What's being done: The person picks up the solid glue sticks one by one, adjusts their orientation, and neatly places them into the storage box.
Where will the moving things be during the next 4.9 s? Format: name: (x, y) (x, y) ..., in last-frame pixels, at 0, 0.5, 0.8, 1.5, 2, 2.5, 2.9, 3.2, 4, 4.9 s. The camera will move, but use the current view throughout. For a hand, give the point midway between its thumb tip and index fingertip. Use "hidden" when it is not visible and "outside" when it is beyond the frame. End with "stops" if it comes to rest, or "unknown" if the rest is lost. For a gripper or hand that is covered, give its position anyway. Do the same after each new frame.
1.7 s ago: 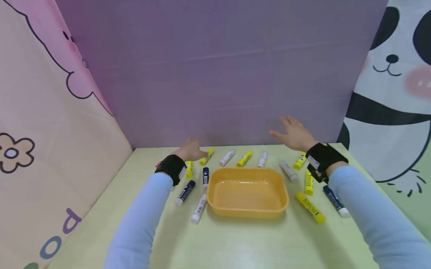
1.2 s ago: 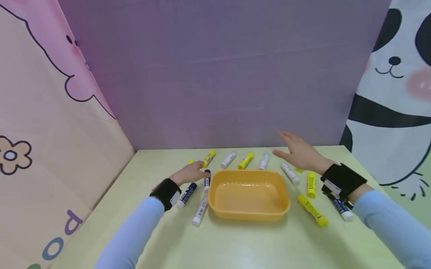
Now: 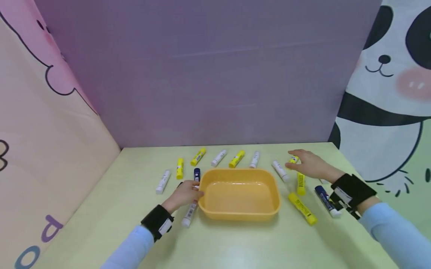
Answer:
dark blue glue stick: (319, 170) (319, 170) (319, 170) (319, 170) (318, 171) (318, 169) (314, 160) (297, 153) (264, 180) (247, 195)
right hand: (287, 159) (314, 161) (321, 166) (318, 172) (317, 173) (318, 172) (313, 163) (295, 154) (262, 180) (246, 196)

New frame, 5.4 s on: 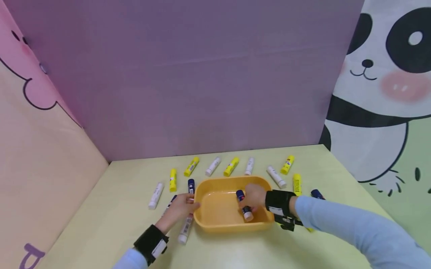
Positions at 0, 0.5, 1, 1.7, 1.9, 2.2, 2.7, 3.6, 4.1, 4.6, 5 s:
yellow glue stick: (288, 164) (288, 164) (288, 164) (288, 164) (288, 164) (288, 164) (288, 164) (286, 166) (286, 164) (278, 151) (269, 155)
right hand: (244, 203) (243, 205) (244, 204) (262, 167) (275, 159) (287, 154) (294, 157) (287, 165) (287, 164) (277, 152) (267, 155)

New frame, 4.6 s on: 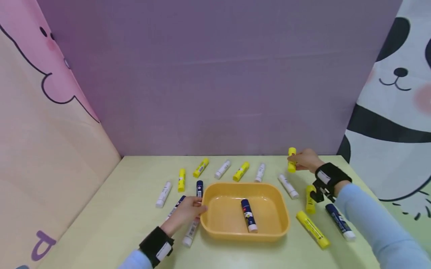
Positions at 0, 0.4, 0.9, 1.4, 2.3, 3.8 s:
yellow glue stick: (292, 160) (282, 163) (263, 193) (258, 210) (259, 215) (258, 215)
right hand: (290, 160) (280, 162) (262, 190) (255, 209) (256, 214) (265, 172)

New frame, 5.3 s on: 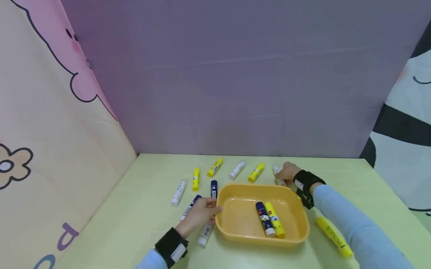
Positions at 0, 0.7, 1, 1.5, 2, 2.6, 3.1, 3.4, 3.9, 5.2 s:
white glue stick: (279, 175) (280, 169) (282, 166) (282, 187) (285, 209) (281, 216) stops
right hand: (280, 177) (280, 170) (282, 168) (280, 189) (284, 210) (281, 216) (281, 216) (279, 215) (282, 187) (305, 189)

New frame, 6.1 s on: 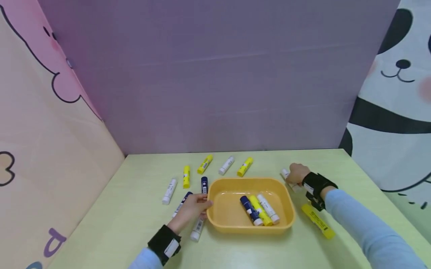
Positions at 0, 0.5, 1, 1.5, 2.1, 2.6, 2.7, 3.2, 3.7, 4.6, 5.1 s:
white glue stick: (291, 179) (291, 180) (291, 178) (290, 173) (281, 180) (272, 193) (272, 196) (273, 202) (273, 209) (259, 211) (261, 210)
right hand: (291, 180) (291, 180) (290, 178) (288, 175) (279, 180) (271, 194) (270, 196) (270, 200) (269, 206) (260, 203) (265, 187)

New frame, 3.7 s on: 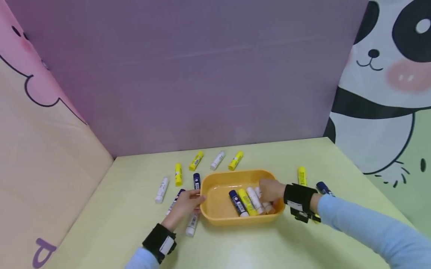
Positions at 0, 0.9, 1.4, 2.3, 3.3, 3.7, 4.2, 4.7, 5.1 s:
white glue stick: (265, 200) (252, 203) stops
right hand: (261, 197) (253, 195) (257, 179) (293, 163) (306, 175) (304, 176) (301, 179) stops

